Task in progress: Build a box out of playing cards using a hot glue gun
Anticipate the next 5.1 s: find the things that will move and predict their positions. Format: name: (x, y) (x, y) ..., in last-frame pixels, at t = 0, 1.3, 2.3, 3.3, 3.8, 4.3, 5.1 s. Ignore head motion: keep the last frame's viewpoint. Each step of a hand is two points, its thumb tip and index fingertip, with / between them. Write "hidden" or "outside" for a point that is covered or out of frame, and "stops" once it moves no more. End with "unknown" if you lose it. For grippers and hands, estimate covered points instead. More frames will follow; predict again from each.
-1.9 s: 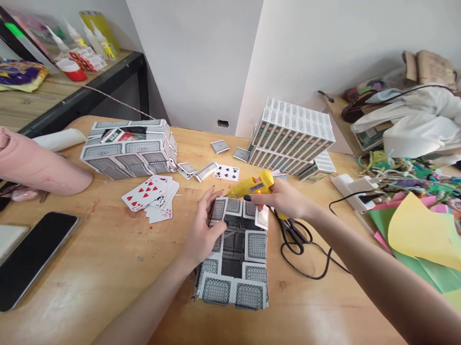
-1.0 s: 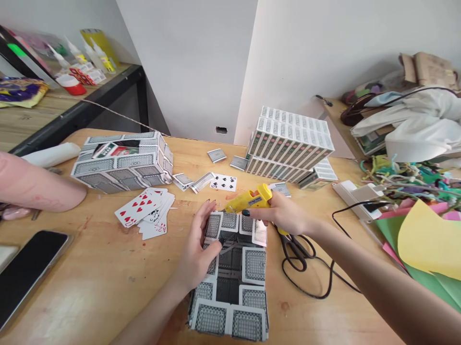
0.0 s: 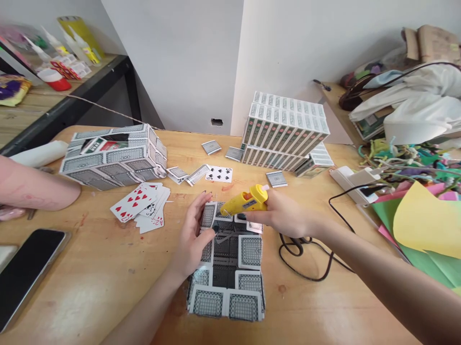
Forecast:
yellow hot glue gun: (249, 199) (241, 199) (258, 203) (266, 192) stops
left hand: (213, 228)/(207, 197) (213, 226)/(213, 199) (216, 226)/(210, 199) (210, 213)/(215, 200) (211, 212)/(214, 195) (212, 212)/(213, 193) (214, 210)/(216, 195)
right hand: (245, 215)/(243, 215) (235, 216)/(239, 214) (253, 221)/(252, 219) (260, 197)/(252, 188) (238, 216)/(230, 210) stops

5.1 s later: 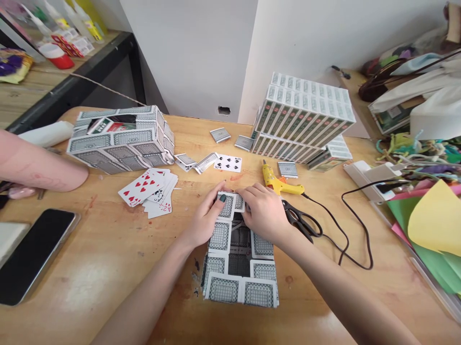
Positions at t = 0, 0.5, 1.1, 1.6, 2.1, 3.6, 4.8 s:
left hand: (224, 198)/(225, 183) (226, 200)/(226, 184) (229, 205)/(229, 195) stops

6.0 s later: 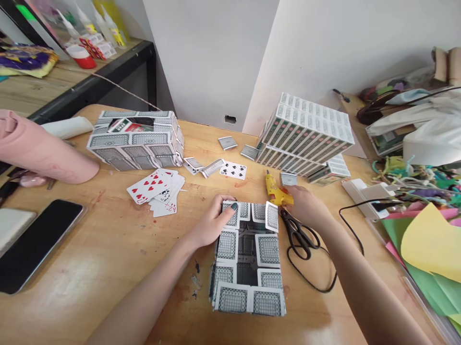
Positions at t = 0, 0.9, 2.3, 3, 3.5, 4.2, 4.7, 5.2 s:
yellow hot glue gun: (277, 193) (281, 173) (252, 178) (256, 178) (251, 178) (253, 172) (306, 175) (391, 212)
left hand: (234, 207)/(234, 202) (235, 208)/(226, 190) (236, 208)/(226, 190) (236, 209)/(226, 190) (236, 209)/(226, 189) (235, 208)/(219, 186) (235, 208)/(222, 186) (234, 207)/(225, 185)
right hand: (288, 202)/(283, 191) (273, 185)/(294, 191) (248, 190)/(266, 191) (254, 191)/(268, 190) (247, 192)/(263, 190) (250, 186)/(267, 187) (293, 185)/(309, 200) (365, 214)/(366, 209)

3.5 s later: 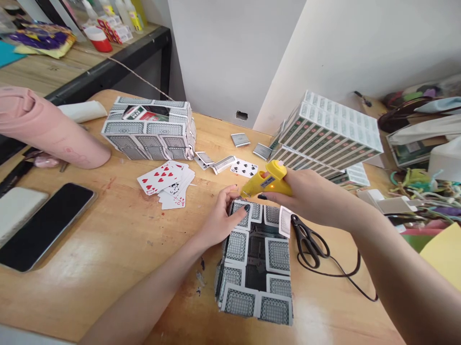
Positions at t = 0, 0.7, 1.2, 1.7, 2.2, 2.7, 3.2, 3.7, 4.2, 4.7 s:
yellow hot glue gun: (268, 179) (272, 173) (329, 182) (423, 230) outside outside outside (307, 251) (269, 243) (259, 249)
unfinished playing-card box: (256, 261) (256, 260) (256, 259) (256, 259) (270, 269) (263, 263) (255, 224) (258, 225) stops
left hand: (247, 209)/(237, 188) (246, 208)/(229, 184) (247, 209)/(233, 185) (245, 207)/(237, 183) (291, 213)/(314, 232) (294, 217)/(284, 229) (224, 178)/(221, 185) (212, 209)/(213, 216) (209, 227)/(221, 218) (207, 227)/(219, 218)
right hand: (264, 193)/(278, 193) (267, 188)/(284, 191) (312, 191)/(328, 208) (394, 230)/(393, 225) (444, 260)/(454, 257) (445, 271)/(446, 263) (440, 242)/(435, 237) (292, 259)/(284, 250) (256, 250)/(258, 256) (250, 259)/(258, 269)

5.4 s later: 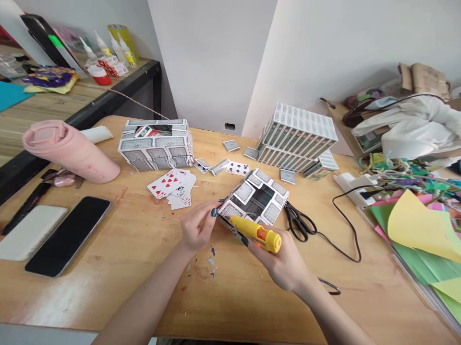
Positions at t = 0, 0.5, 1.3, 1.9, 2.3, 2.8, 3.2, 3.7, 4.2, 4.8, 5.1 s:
yellow hot glue gun: (256, 234) (262, 219) (255, 226) (265, 225) (254, 255) (310, 228) (287, 224) (283, 230) (277, 237) (274, 240) (273, 238)
left hand: (213, 213)/(222, 207) (213, 213)/(221, 206) (213, 212)/(222, 206) (213, 212)/(223, 207) (213, 213)/(222, 207) (216, 219)/(228, 215) (221, 221)/(229, 213) (226, 227)/(232, 219) (227, 225)/(231, 218) (227, 225)/(232, 217) (227, 225)/(231, 213)
right hand: (250, 242)/(262, 250) (256, 229)/(265, 236) (249, 234)/(261, 242) (256, 234)/(270, 242) (251, 260)/(265, 266) (296, 227)/(289, 230) (271, 226)/(266, 228) (270, 233)/(266, 240) (264, 243)/(265, 256) (262, 244)/(265, 261) (262, 244)/(264, 260)

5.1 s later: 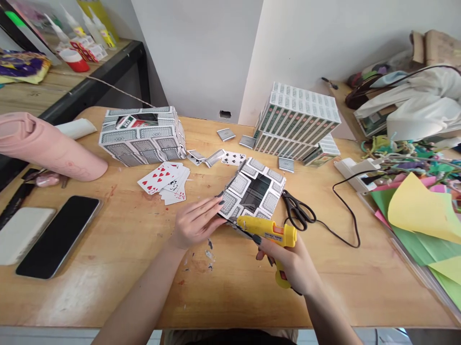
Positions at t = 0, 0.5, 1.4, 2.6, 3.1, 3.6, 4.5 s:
yellow hot glue gun: (269, 233) (269, 232) (275, 217) (302, 198) stops
left hand: (223, 219)/(225, 207) (216, 216)/(226, 207) (217, 219)/(227, 212) (219, 214)/(226, 209) (219, 213)/(227, 211) (220, 219)/(229, 216) (221, 225)/(233, 215)
right hand: (258, 238)/(261, 254) (257, 236)/(263, 249) (263, 221)/(269, 234) (305, 201)/(298, 189) (255, 211)/(240, 191) (243, 208)/(237, 197) (235, 206)/(240, 206)

